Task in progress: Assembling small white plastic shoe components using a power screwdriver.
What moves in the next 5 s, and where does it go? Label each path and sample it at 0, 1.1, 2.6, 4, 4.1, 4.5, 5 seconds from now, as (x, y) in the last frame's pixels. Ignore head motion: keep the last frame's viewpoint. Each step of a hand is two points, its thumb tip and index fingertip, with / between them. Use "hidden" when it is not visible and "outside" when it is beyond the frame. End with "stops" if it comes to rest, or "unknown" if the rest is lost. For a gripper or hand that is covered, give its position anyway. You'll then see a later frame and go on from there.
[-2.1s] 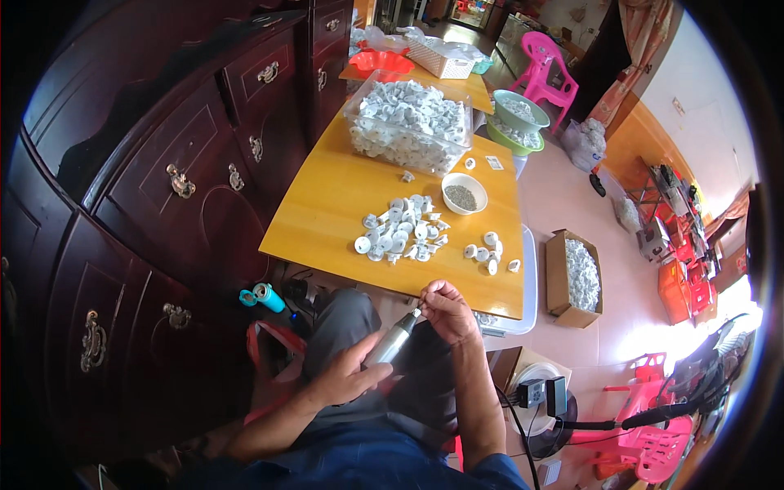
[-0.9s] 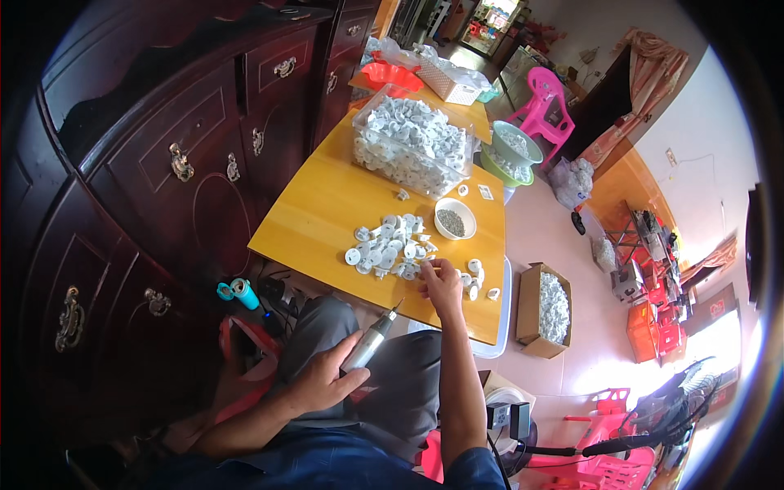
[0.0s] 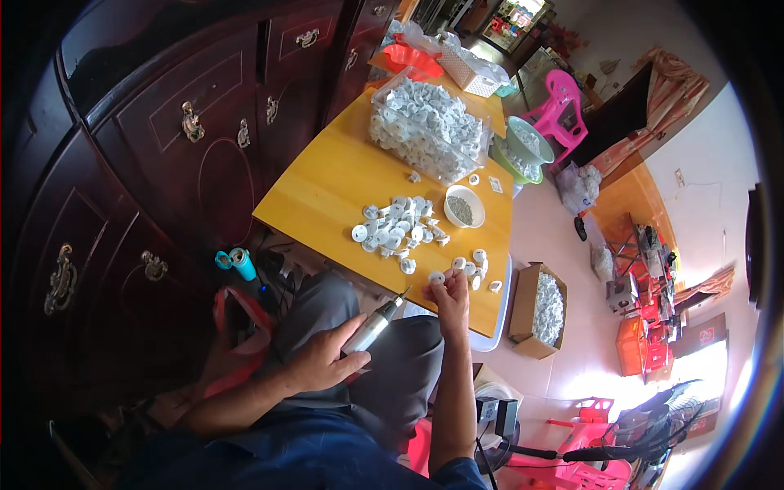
white plastic shoe component: (436, 278) (421, 295) (408, 305) (475, 284) hidden hidden hidden
left hand: (368, 358)/(364, 317) (368, 364)/(367, 322) (364, 361)/(365, 325) (364, 361)/(373, 331) (362, 358)/(370, 329) (359, 355)/(368, 326) unknown
right hand: (435, 278)/(438, 272) (425, 294)/(419, 281) (408, 302)/(408, 290) (474, 286)/(477, 276) (478, 272)/(481, 262) (461, 208)/(463, 208) (453, 228)/(452, 224)

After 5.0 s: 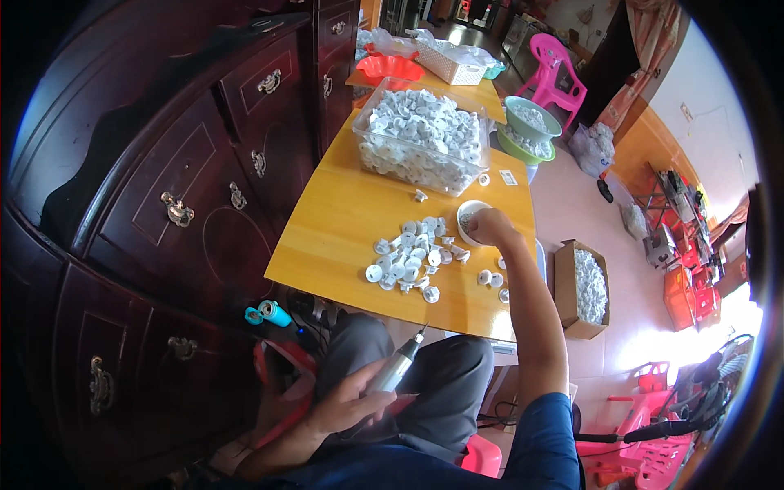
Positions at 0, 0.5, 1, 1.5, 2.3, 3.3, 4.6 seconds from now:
white plastic shoe component: (431, 294) (431, 294) (431, 294) (431, 294) (431, 294) (444, 297) (427, 313)
right hand: (474, 235)/(472, 230) (473, 228)/(473, 224) (481, 224)/(479, 225) (438, 310)/(435, 310) (441, 315)/(436, 309) (443, 303)/(446, 291) (422, 315)/(419, 305)

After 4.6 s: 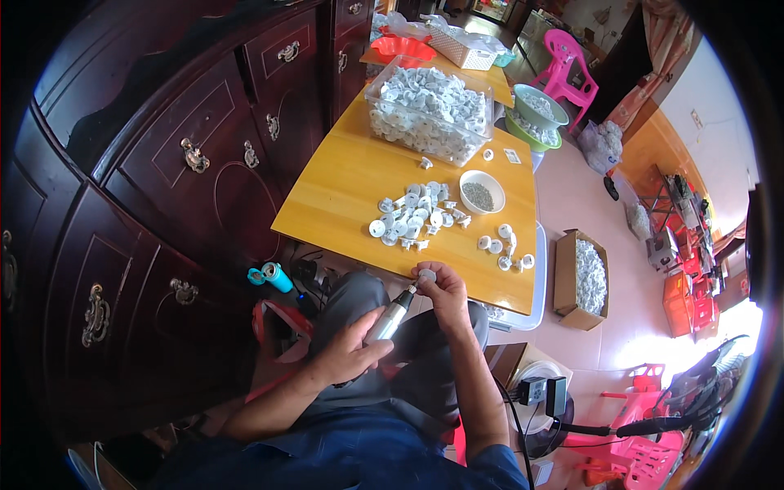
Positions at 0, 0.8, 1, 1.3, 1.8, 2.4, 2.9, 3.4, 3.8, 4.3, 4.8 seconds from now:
white plastic shoe component: (426, 277) (427, 279) (426, 279) (428, 280) (502, 263) stops
right hand: (422, 277)/(419, 267) (421, 278)/(419, 269) (421, 278)/(418, 270) (421, 279)/(419, 269) (500, 266)/(501, 254) (475, 203)/(475, 199) (475, 203)/(476, 200) (479, 202)/(472, 199) (475, 197)/(473, 195) (477, 193)/(475, 189) (482, 200)/(480, 201)

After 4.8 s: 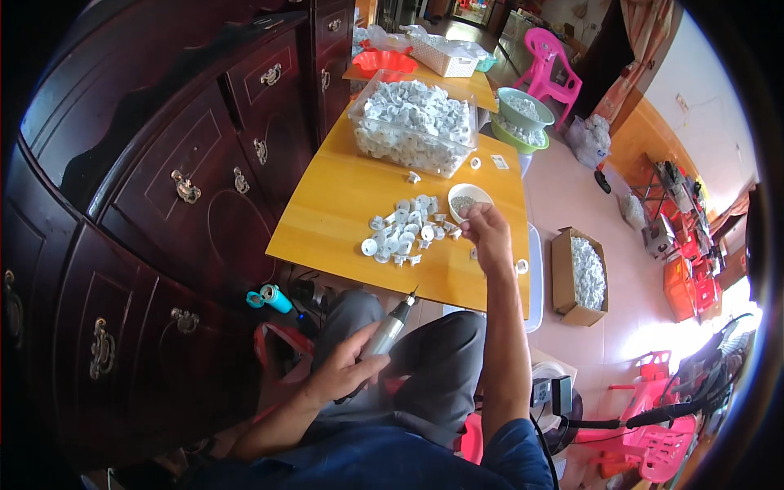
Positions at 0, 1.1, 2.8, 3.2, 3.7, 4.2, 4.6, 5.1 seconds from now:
white plastic shoe component: hidden hidden (453, 260) (433, 281) (427, 290) (427, 292) (427, 295) (428, 298)
right hand: (471, 210)/(469, 211) (428, 280)/(425, 277) (450, 259)/(449, 249) (430, 279)/(424, 270) (423, 290)/(421, 278) (422, 292)/(420, 280) (422, 296)/(421, 285) (422, 297)/(421, 287)

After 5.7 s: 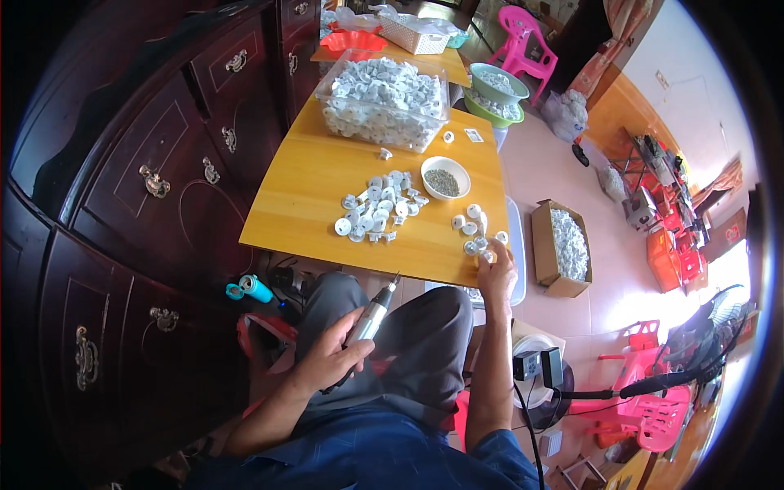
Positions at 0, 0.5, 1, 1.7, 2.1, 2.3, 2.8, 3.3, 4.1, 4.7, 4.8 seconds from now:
silver power screwdriver: (370, 318) (364, 316) (362, 315) (362, 317) (363, 316) (366, 316) (363, 314) (367, 318) (363, 310) stops
left hand: (372, 342)/(375, 314) (366, 342)/(371, 313) (366, 342)/(365, 307) (365, 343)/(365, 307) (367, 342)/(368, 309) (368, 342)/(369, 312) (368, 339)/(367, 304) (372, 342)/(371, 305) (369, 338)/(365, 300) (363, 335)/(358, 297) (366, 335)/(359, 297)
right hand: (486, 256)/(492, 242) (454, 179)/(453, 176) (443, 189)/(449, 186) (442, 180)/(437, 178) (441, 178)/(439, 179) (447, 171)/(445, 169) (421, 230)/(418, 228) (406, 257)/(403, 258) (409, 237)/(401, 238) (396, 238)/(394, 236) (402, 243)/(398, 239)

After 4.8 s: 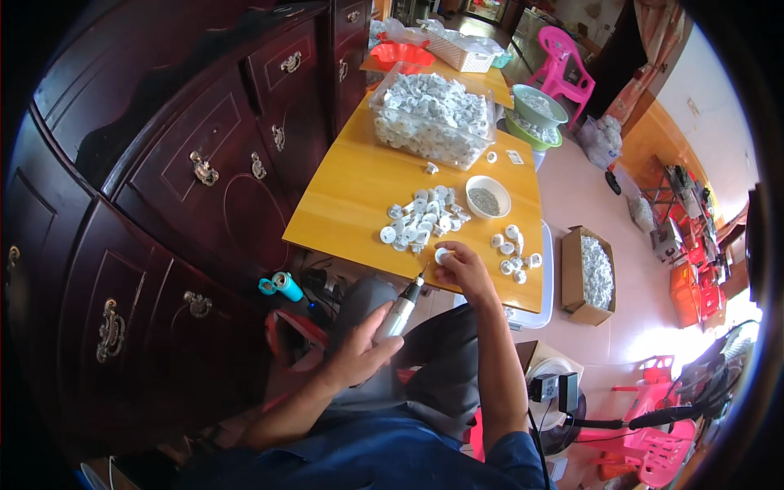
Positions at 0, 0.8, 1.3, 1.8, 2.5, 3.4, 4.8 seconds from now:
white plastic shoe component: (442, 256) (435, 269) (437, 273) (438, 275) (437, 282) (521, 275) hidden
left hand: (401, 340)/(397, 303) (404, 345)/(401, 309) (405, 346)/(401, 312) (404, 344)/(401, 311) (403, 342)/(407, 317) (405, 345)/(411, 320) (400, 343)/(406, 314)
right hand: (442, 255)/(437, 251) (437, 269)/(431, 260) (435, 275)/(434, 266) (434, 278)/(434, 268) (434, 285)/(435, 273) (530, 281)/(530, 265) (482, 205)/(484, 202)

